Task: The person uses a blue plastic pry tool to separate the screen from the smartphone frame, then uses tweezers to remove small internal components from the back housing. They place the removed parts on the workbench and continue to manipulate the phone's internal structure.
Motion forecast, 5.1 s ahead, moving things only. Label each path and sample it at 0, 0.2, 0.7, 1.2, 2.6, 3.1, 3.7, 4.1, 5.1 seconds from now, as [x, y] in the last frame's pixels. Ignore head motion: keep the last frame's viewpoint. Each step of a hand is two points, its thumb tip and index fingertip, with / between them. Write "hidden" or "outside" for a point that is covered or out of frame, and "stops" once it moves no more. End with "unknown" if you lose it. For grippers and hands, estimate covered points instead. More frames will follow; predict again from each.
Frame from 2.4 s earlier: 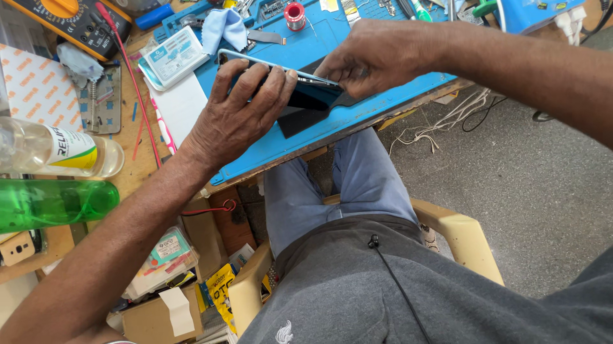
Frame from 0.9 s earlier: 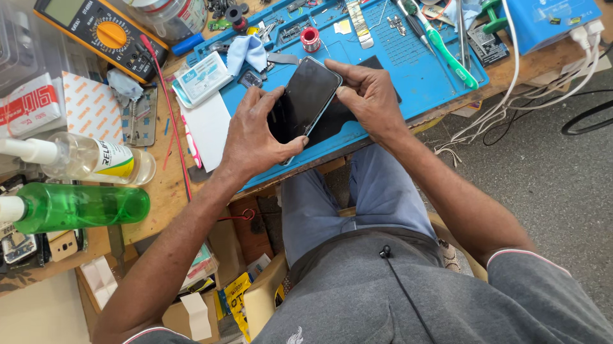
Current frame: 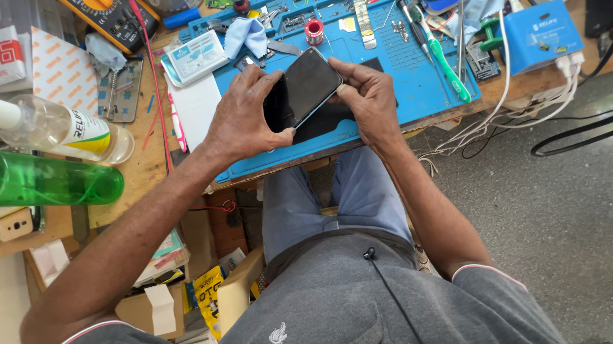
black-screen smartphone body: [301, 91] [298, 91] [301, 91] [302, 90] [303, 95] [305, 94] [306, 96] [286, 78] [269, 61]
light blue phone back housing: [317, 107] [315, 106] [317, 104] [318, 104] [320, 108] [321, 109] [322, 109] [300, 68] [353, 32]
left hand: [290, 132]/[276, 73] [287, 131]/[273, 73] [290, 132]/[273, 75] [291, 133]/[272, 76] [292, 134]/[277, 78] [292, 135]/[280, 78] [293, 134]/[284, 77] [286, 98]/[287, 42] [245, 73]/[274, 54]
right hand: [338, 86]/[330, 59] [336, 85]/[328, 59] [343, 81]/[330, 59] [340, 82]/[331, 61] [342, 86]/[330, 64] [343, 86]/[332, 66] [346, 88]/[334, 67] [296, 111]/[317, 35] [388, 43]/[346, 38]

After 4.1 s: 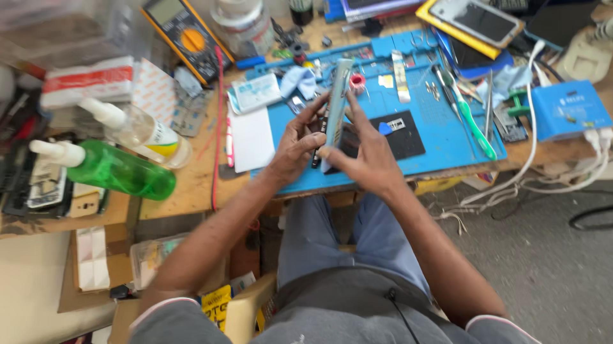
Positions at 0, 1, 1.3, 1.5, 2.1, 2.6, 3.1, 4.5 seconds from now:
black-screen smartphone body: [324, 119] [312, 104] [309, 109] [297, 110] [267, 131] stops
light blue phone back housing: [336, 113] [387, 89] [408, 93] [408, 95] [387, 113] [381, 124] [360, 132] [357, 130]
metal tweezers: [489, 105] [489, 105] hidden hidden hidden hidden hidden [443, 77]
left hand: [321, 135]/[329, 91] [290, 111]/[317, 99] [295, 113]/[308, 98] [296, 136]/[299, 106] [303, 131]/[297, 98] [352, 123]/[345, 115] [329, 135]/[321, 127] [327, 136]/[324, 130]
right hand: [328, 147]/[355, 88] [416, 101]/[380, 93] [447, 97]/[402, 96] [450, 101]/[401, 97] [435, 116]/[393, 116] [404, 120]/[398, 108] [465, 96]/[462, 84] [443, 83]/[460, 63]

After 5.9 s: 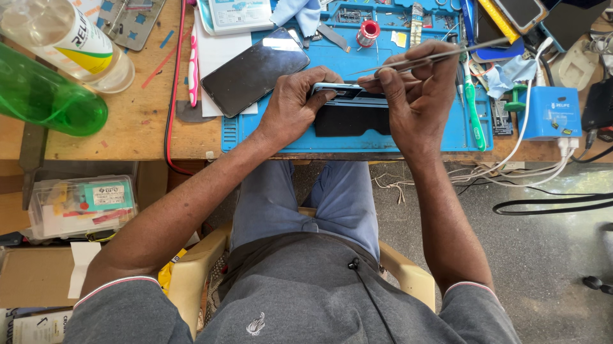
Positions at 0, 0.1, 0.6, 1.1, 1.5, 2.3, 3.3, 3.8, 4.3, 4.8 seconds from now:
light blue phone back housing: [356, 94] [356, 94] [361, 88] [356, 94] [355, 95] [356, 99] [355, 100] [359, 95] [357, 112] [351, 125]
metal tweezers: [431, 57] [430, 61] [441, 63] [420, 56] [417, 61] [406, 49] [401, 42] [495, 38] [507, 70] [414, 83]
left hand: [336, 94]/[342, 89] [336, 94]/[342, 88] [333, 86]/[332, 52] [332, 92]/[329, 62] [332, 91]/[330, 62] [333, 94]/[331, 66] [334, 99]/[333, 67] [332, 112]/[329, 60] [326, 118]/[323, 85] [303, 116]/[322, 103]
right hand: [385, 69]/[412, 60] [381, 71]/[408, 62] [417, 60]/[439, 57] [380, 60]/[385, 56] [379, 64]/[384, 60] [381, 52]/[377, 55] [362, 50]/[368, 48] [450, 36]/[459, 37] [482, 66]/[483, 62] [373, 97]/[381, 89]

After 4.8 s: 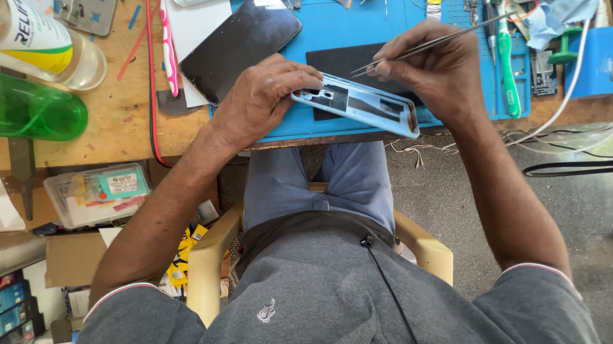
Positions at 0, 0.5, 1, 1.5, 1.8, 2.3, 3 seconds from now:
metal tweezers: [431, 44] [417, 68] [415, 74] [415, 73] [415, 66] [421, 53] [424, 68]
right hand: [381, 66]/[390, 55] [383, 78]/[374, 75] [379, 81]/[373, 79] [378, 80]/[375, 78] [376, 75]/[373, 71] [385, 62]/[383, 63] [386, 76]/[380, 75]

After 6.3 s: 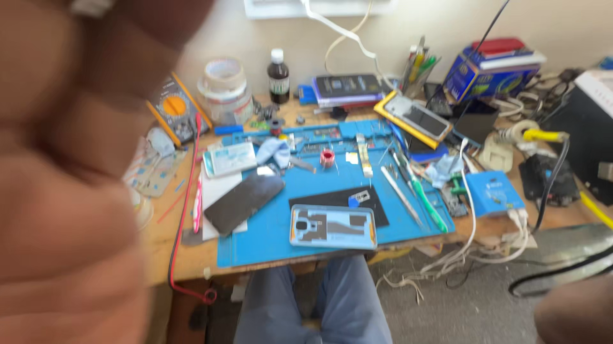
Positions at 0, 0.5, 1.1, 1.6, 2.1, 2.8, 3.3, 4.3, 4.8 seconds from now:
small pink plastic bag: hidden hidden hidden hidden hidden hidden [353, 129] [324, 164] [323, 166]
stack of flat black and purple packets: [347, 88] [347, 88] [347, 88] [362, 87] [358, 79] [367, 78] [348, 88] stops

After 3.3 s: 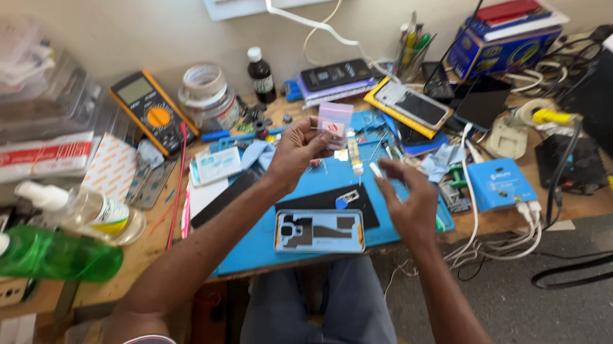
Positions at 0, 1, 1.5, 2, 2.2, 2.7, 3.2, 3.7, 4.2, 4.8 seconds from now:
small pink plastic bag: [334, 124] [307, 165] [308, 166] [317, 145] [314, 147] [313, 144] [306, 142] [296, 137] [304, 150] [306, 158]
tiny light blue phone part: hidden hidden hidden hidden hidden hidden hidden [317, 166] [310, 189] [310, 189]
left hand: [331, 133]/[335, 126] [315, 156]/[306, 158] [313, 157]/[310, 160] [301, 148]/[302, 154] [296, 143]/[299, 149] [297, 145]/[299, 147] [294, 141]/[296, 144] [282, 137]/[287, 137] [296, 148]/[304, 147] [301, 147]/[306, 141]
right hand: [379, 178]/[384, 159] [318, 164]/[315, 152] [322, 162]/[327, 159] [337, 146]/[334, 149] [332, 150]/[332, 156] [332, 150]/[329, 157] [325, 162]/[322, 161] [325, 170]/[323, 163] [318, 151]/[317, 142] [315, 147]/[317, 141]

